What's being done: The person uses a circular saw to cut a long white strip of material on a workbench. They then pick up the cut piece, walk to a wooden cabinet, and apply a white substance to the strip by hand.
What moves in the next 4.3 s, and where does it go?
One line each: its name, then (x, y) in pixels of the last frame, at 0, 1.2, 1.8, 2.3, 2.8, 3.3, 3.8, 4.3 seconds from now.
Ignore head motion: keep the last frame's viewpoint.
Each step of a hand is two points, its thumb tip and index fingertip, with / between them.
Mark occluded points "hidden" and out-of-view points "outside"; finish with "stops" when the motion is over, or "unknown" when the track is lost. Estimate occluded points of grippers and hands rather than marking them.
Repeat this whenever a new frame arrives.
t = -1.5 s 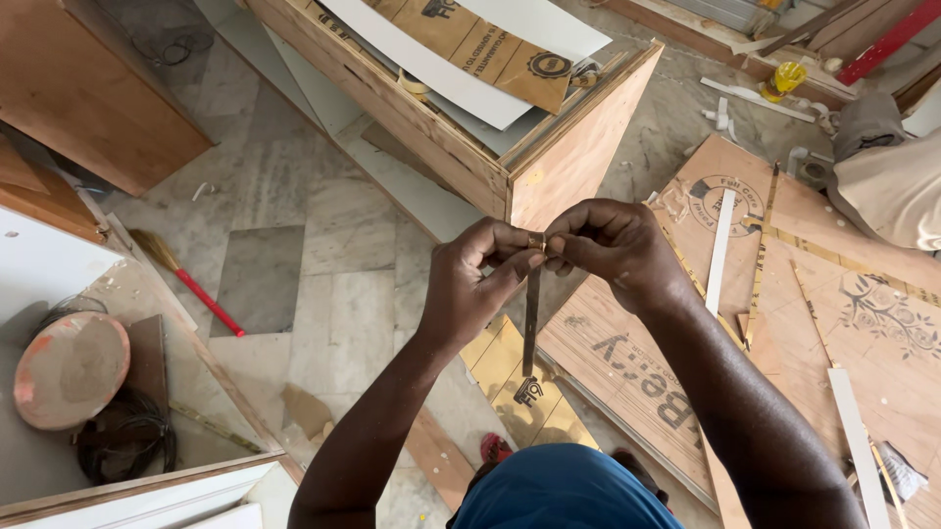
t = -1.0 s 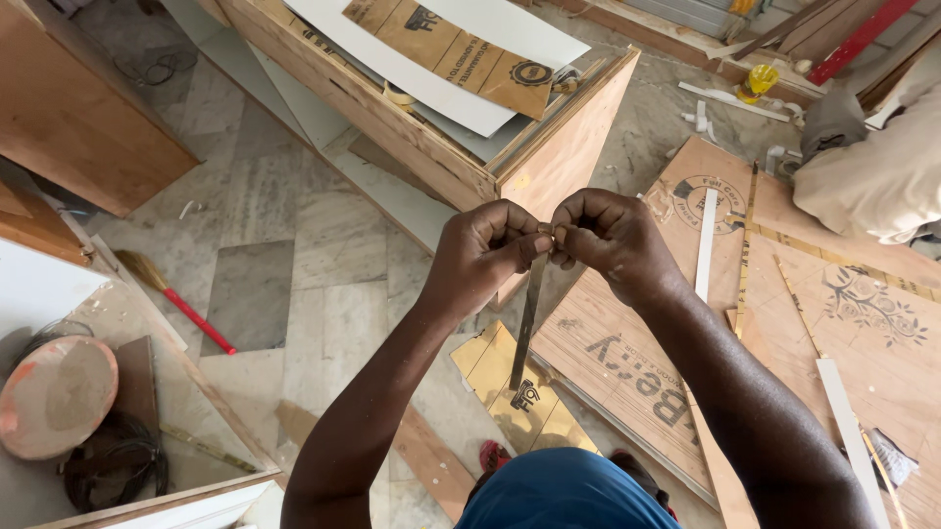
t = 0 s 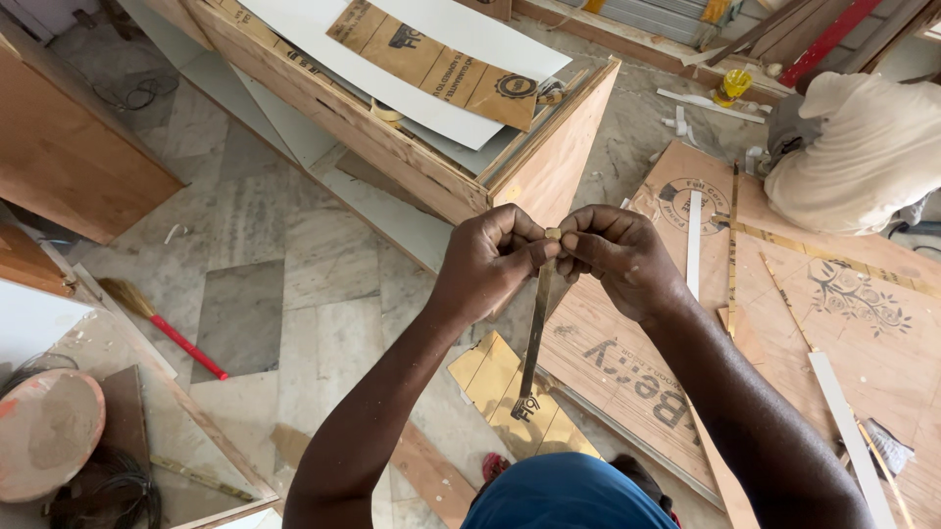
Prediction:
narrow gold and white edging strip: (538, 313) (522, 295) (514, 301) (514, 294) stops
left hand: (555, 249)/(542, 248) (549, 228)/(545, 233) (549, 233)/(541, 238) (553, 228)/(544, 231) (567, 221)/(555, 223) stops
right hand: (573, 237)/(564, 234) (565, 229)/(560, 227) (556, 230)/(559, 231) (566, 223)/(563, 222) (579, 224)/(581, 222) (579, 216)/(572, 215) stops

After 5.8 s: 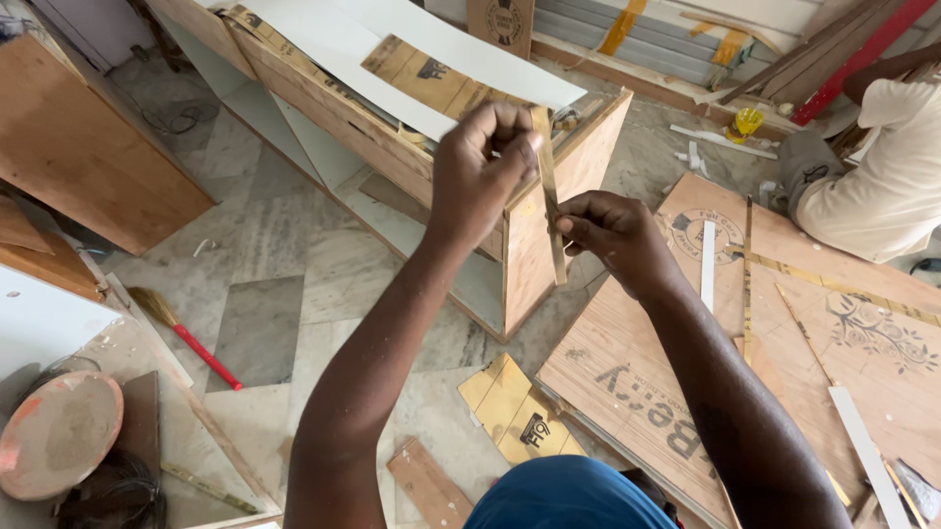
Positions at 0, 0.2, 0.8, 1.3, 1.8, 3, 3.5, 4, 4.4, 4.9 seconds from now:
narrow gold and white edging strip: (551, 195) (537, 171) (480, 154) (540, 167) (677, 153) outside outside outside outside outside
left hand: (535, 134)/(530, 138) (520, 106)/(517, 106) (474, 145)/(458, 128) (566, 221)/(579, 216) (667, 193)/(666, 209) outside outside outside outside outside
right hand: (560, 221)/(555, 221) (552, 229)/(548, 227) (502, 231)/(502, 230) (601, 211)/(591, 170) (631, 216)/(706, 131) outside outside outside outside outside

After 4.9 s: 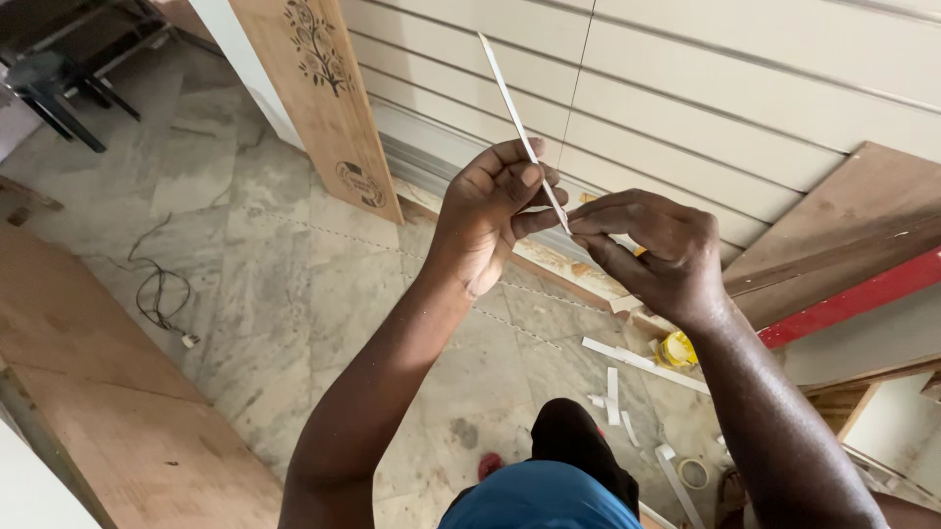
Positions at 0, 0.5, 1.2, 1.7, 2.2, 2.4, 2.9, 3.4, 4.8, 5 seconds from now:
narrow gold and white edging strip: (525, 137) (548, 97) (571, 106) (572, 129) (597, 138) (610, 129) (608, 129) (591, 136) (549, 126) (543, 115)
white backing paper ribbon: hidden hidden (603, 74) (656, 25) outside hidden hidden hidden hidden hidden
left hand: (532, 170)/(539, 150) (548, 119)/(557, 106) (559, 161)/(575, 136) (553, 177)/(575, 159) (569, 176)/(594, 170) (579, 169)/(604, 162) (577, 170)/(602, 161) (598, 84)/(617, 90) (573, 88)/(563, 69) (566, 85)/(558, 59)
right hand: (578, 239)/(584, 224) (588, 182)/(595, 169) outside/(651, 11) unknown

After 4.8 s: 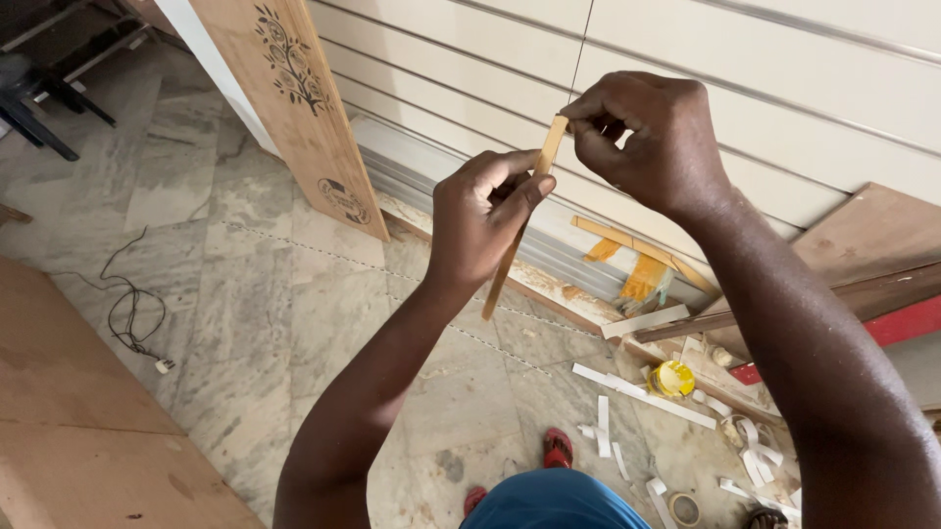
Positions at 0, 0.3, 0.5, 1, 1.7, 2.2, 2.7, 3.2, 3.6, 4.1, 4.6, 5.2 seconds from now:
narrow gold and white edging strip: (525, 217) (517, 206) (524, 181) (611, 227) (691, 346) (695, 383) (724, 389) (716, 373) (708, 362) (692, 350) (692, 364) (732, 352)
left hand: (551, 180)/(540, 155) (543, 177)/(533, 147) (545, 175)/(539, 146) (616, 211)/(619, 194) (694, 337)/(697, 337) (699, 374)/(702, 375) (729, 380)/(734, 381) (718, 366)/(724, 366) (711, 358)/(716, 357) (695, 346)/(697, 344) (696, 360)/(698, 358) (733, 345)/(741, 345)
right hand: (579, 119)/(579, 117) (569, 119)/(567, 117) (573, 122)/(579, 126) (728, 194)/(724, 206) (750, 493)/(752, 499) (759, 481)/(759, 482) (756, 477)/(758, 481) (670, 453)/(674, 451) (718, 472)/(724, 468) (703, 467)/(703, 466) (725, 476)/(718, 470) (777, 423)/(772, 413)

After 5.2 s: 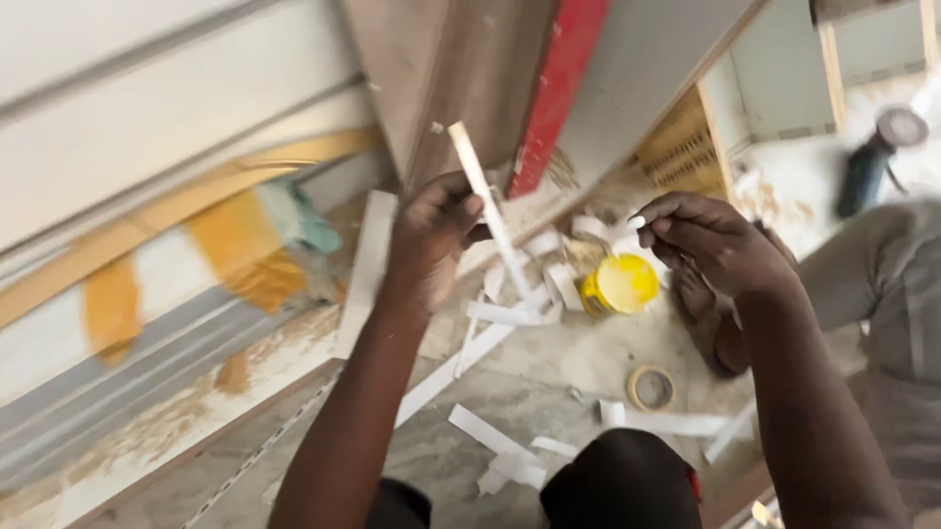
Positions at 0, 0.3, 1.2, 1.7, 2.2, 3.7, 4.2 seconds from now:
narrow gold and white edging strip: (491, 213) (310, 174) hidden hidden hidden hidden hidden
left hand: (478, 202)/(486, 181) (212, 117)/(266, 73) unknown
right hand: (660, 227)/(642, 222) (511, 75)/(449, 59) unknown

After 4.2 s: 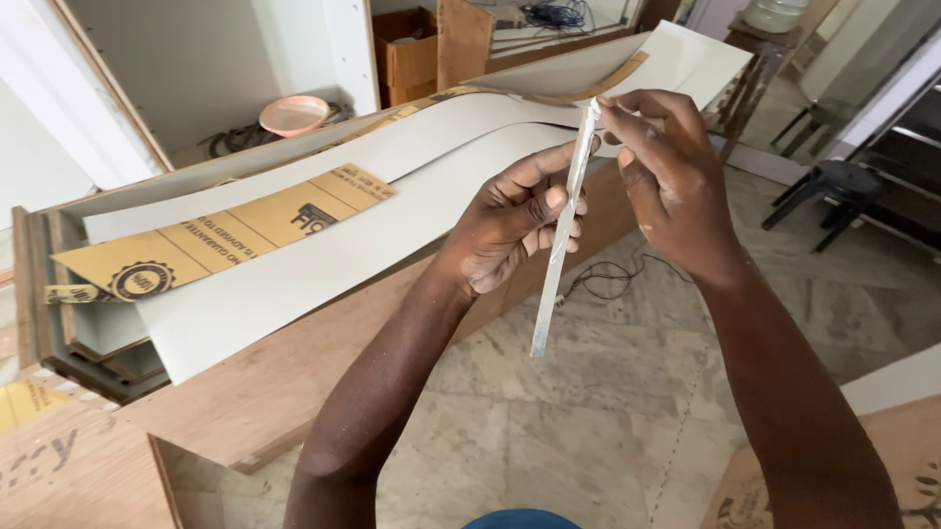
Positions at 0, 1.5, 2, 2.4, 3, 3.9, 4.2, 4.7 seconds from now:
narrow gold and white edging strip: (565, 228) (442, 148) (476, 143) (468, 138) (476, 145) (480, 128) stops
left hand: (561, 194)/(584, 149) (418, 117)/(433, 91) (443, 106)/(459, 84) (441, 103)/(458, 84) (446, 105)/(465, 90) (437, 86)/(460, 72) stops
right hand: (622, 148)/(599, 108) (453, 156)/(430, 121) (491, 150)/(474, 137) (524, 145)/(504, 140) (508, 152)/(478, 137) (525, 212)/(515, 170) (520, 204)/(515, 171) (534, 127)/(515, 133)

